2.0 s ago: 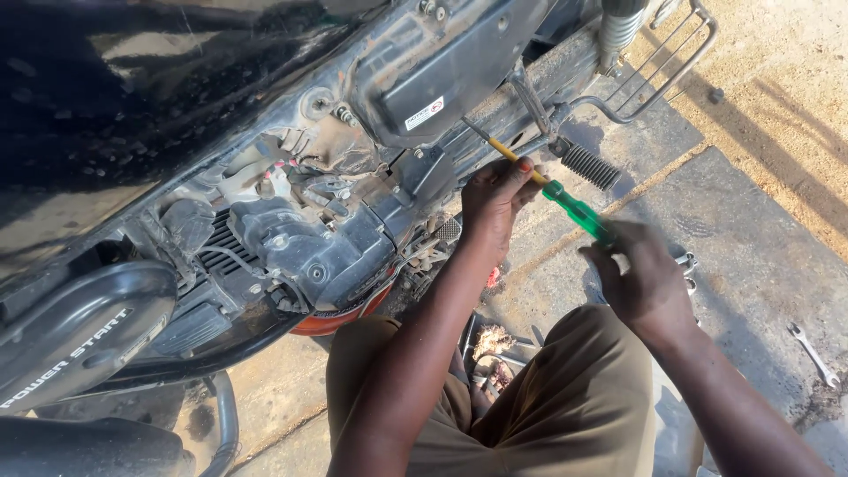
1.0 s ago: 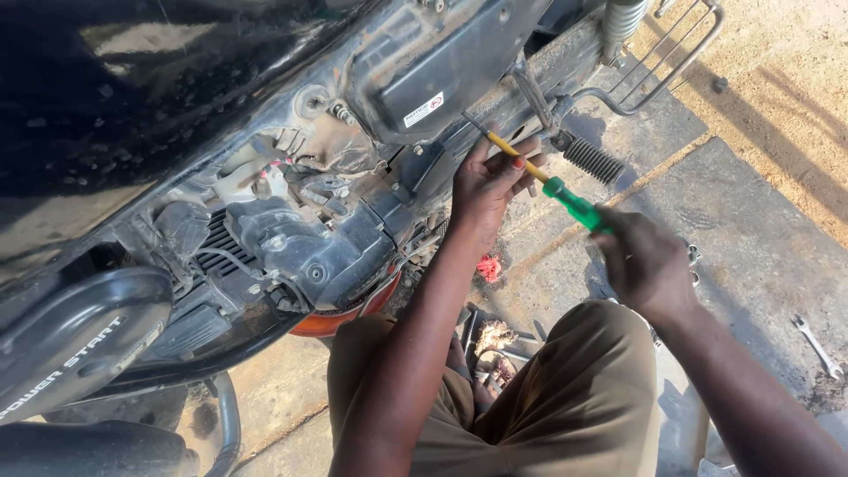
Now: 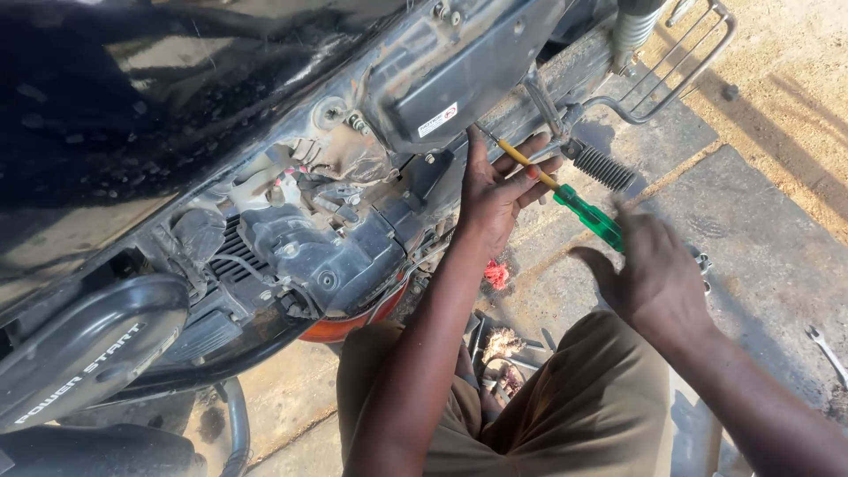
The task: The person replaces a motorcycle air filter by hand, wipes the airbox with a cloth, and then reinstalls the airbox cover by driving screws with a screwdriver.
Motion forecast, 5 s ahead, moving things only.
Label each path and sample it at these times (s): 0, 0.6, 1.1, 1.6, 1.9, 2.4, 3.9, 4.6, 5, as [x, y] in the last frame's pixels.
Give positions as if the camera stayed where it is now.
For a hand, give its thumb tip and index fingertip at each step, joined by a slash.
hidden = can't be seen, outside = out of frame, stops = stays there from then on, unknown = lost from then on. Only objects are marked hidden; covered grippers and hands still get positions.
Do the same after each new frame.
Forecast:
green-handled screwdriver with yellow shaft: [562, 192] [566, 188] [498, 233] [480, 238] [475, 235] [464, 237] [475, 239] [477, 225] [469, 248]
left hand: [533, 163]/[468, 120] [534, 164]/[471, 120] [387, 164]/[380, 123] [380, 164]/[355, 114] [377, 169]/[380, 117] [406, 191]/[433, 147] [455, 202]/[470, 192] [440, 207]/[474, 183] [437, 215]/[449, 176]
right hand: [585, 243]/[614, 197] [607, 213]/[597, 213] [558, 305]/[581, 269] [530, 313]/[549, 279] [534, 316]/[552, 289] [560, 321]/[551, 327] [502, 370]/[548, 314] [554, 319]/[561, 295] [535, 334]/[537, 313]

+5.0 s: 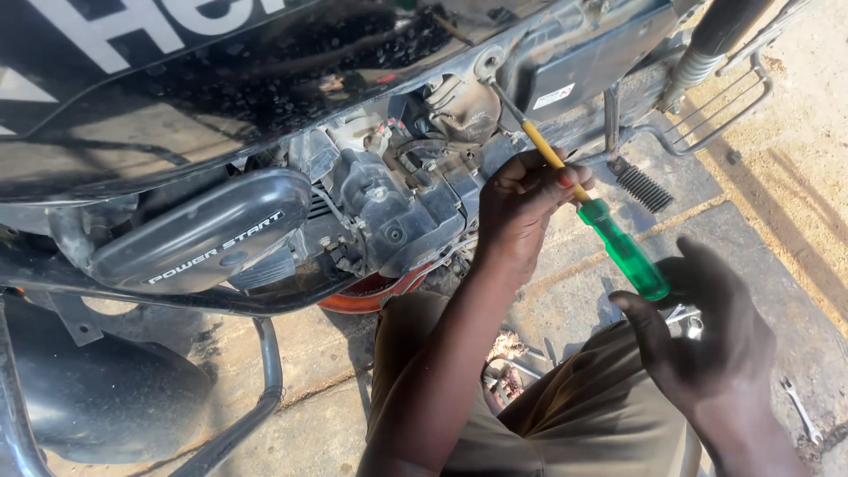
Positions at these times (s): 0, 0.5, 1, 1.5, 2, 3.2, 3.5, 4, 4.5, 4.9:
green-handled screwdriver with yellow shaft: [591, 209] [598, 188] [597, 195] [590, 195] [591, 196] [590, 187] [596, 185] [585, 198] [659, 195] [739, 136]
left hand: [568, 176]/[574, 148] [572, 163]/[546, 106] [571, 174]/[484, 81] [569, 179]/[491, 81] [568, 182]/[492, 85] [555, 160]/[533, 86] [565, 153]/[560, 142] [549, 148]/[550, 103] [580, 119]/[590, 87] [636, 49]/[644, 17]
right hand: [654, 286]/[647, 274] [660, 259]/[663, 248] [645, 274]/[673, 223] [641, 296]/[654, 245] [645, 303]/[658, 246] [649, 280]/[673, 238] [647, 259]/[652, 237] [634, 244]/[615, 234] [700, 235]/[681, 215] [774, 209]/[799, 168]

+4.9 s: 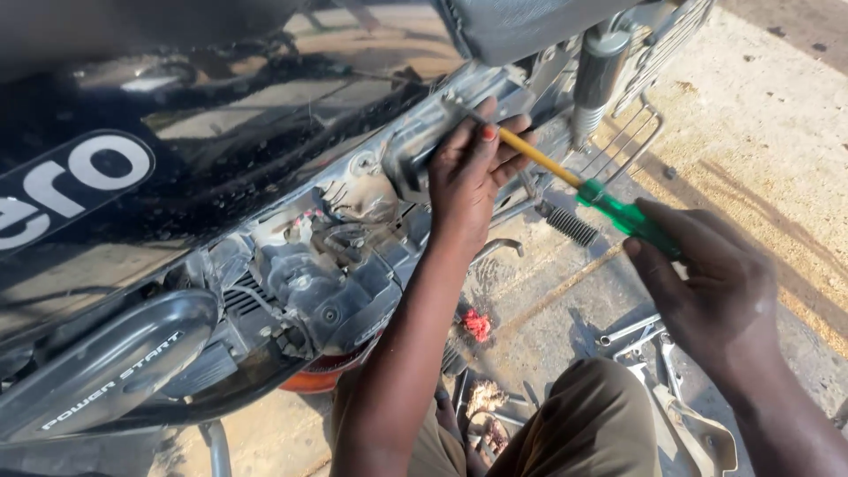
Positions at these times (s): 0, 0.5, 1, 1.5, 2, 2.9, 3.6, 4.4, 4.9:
green-handled screwdriver with yellow shaft: [587, 191] [588, 180] [575, 181] [583, 180] [578, 187] [577, 185] [587, 172] [577, 170] [575, 165]
left hand: [488, 133]/[493, 104] [482, 133]/[491, 105] [526, 150]/[534, 164] [542, 158]/[562, 136] [550, 166]/[556, 173] [554, 168]/[559, 169] [552, 161]/[565, 141] [550, 166]/[554, 162] [545, 162]/[554, 152]
right hand: [628, 251]/[637, 212] [633, 233]/[634, 192] [638, 242]/[660, 207] [660, 242]/[663, 261] [629, 256]/[664, 217] [623, 265]/[671, 212] [600, 270]/[641, 205] [611, 254]/[656, 199] [636, 230]/[643, 227]

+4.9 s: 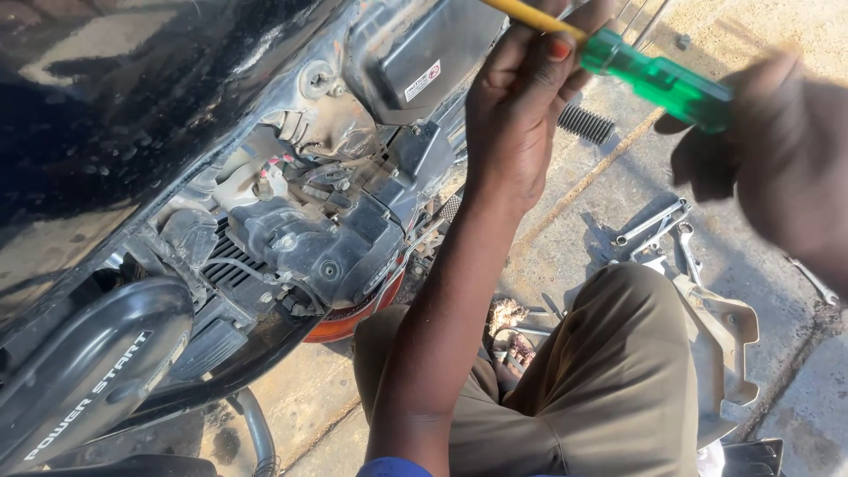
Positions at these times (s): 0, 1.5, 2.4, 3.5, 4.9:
green-handled screwdriver with yellow shaft: [598, 49] [648, 61] [668, 45] [676, 23] [666, 39]
left hand: [556, 51]/[566, 35] [547, 2]/outside outside [645, 10]/outside [638, 31]/[638, 19]
right hand: [687, 133]/[693, 126] [706, 84]/[693, 73] [718, 93]/[735, 58] [725, 92]/[762, 75] [746, 71]/[727, 69]

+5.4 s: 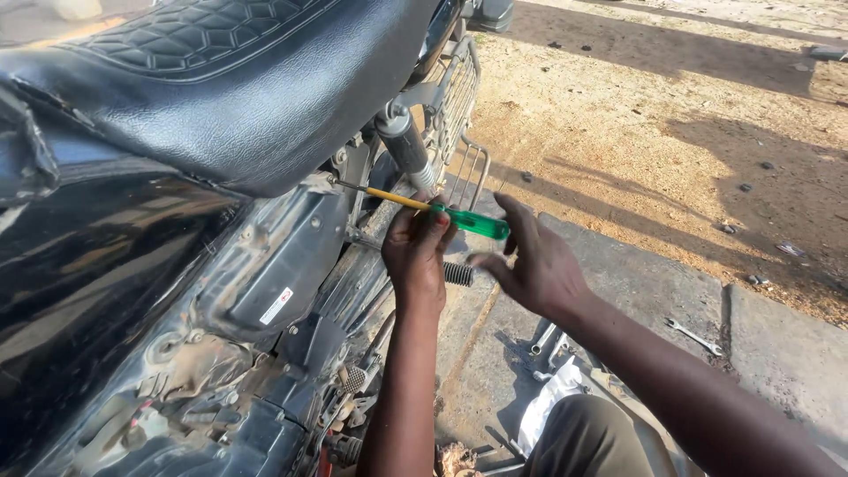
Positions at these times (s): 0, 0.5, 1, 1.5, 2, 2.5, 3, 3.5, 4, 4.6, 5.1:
green-handled screwdriver with yellow shaft: [441, 212] [439, 208] [427, 202] [427, 197] [431, 198] [426, 287] [395, 354] [388, 367] [373, 366] [392, 364] [388, 369]
left hand: [443, 217]/[428, 191] [446, 213]/[410, 178] [431, 206]/[403, 174] [436, 207]/[379, 173] [431, 212]/[360, 179] [347, 268]/[337, 246] [297, 333]/[292, 315] [286, 341]/[285, 321] [339, 347]/[352, 327] [363, 342]/[368, 334] [357, 345]/[365, 330]
right hand: [488, 249]/[498, 219] [503, 226]/[500, 225] [484, 211]/[488, 215] [477, 222]/[487, 197] [469, 218]/[465, 201] [452, 298]/[447, 290] [438, 380]/[434, 349] [428, 398]/[422, 366] [419, 397]/[420, 368] [439, 384]/[442, 369] [433, 411]/[418, 394]

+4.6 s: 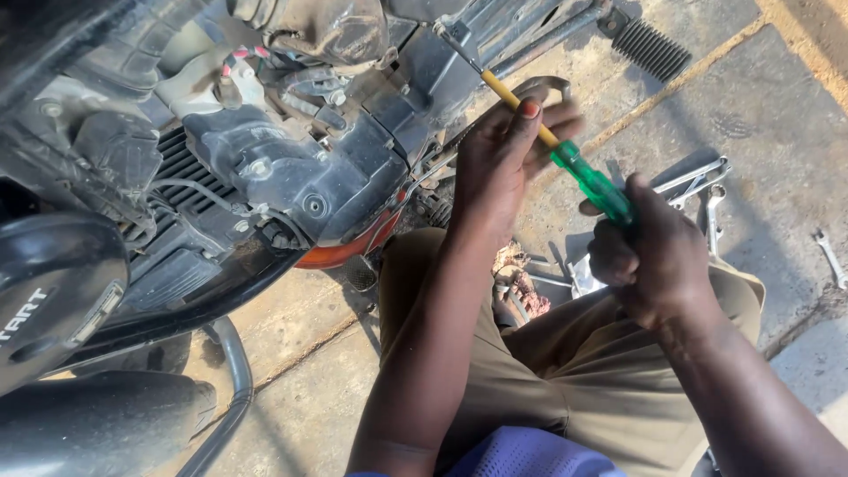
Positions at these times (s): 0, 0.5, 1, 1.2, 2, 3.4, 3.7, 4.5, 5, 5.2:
green-handled screwdriver with yellow shaft: [563, 154] [559, 155] [585, 137] [585, 145] [584, 134] [584, 141] [575, 150] [578, 131] [585, 136] [592, 139]
left hand: [542, 106]/[543, 103] [535, 106]/[543, 96] [550, 104]/[562, 90] [547, 102]/[554, 99] [540, 99]/[552, 97] [537, 103]/[542, 104] [518, 96]/[527, 87] [534, 88]/[542, 92] [533, 93]/[547, 94] [540, 93]/[553, 105]
right hand: [629, 203]/[623, 191] [588, 229]/[599, 201] [667, 197]/[646, 200] [622, 230]/[661, 198] [648, 212]/[651, 191] [615, 222]/[666, 171] [592, 226]/[650, 165] [635, 195]/[653, 158] [618, 186]/[624, 172] [605, 172]/[611, 149]

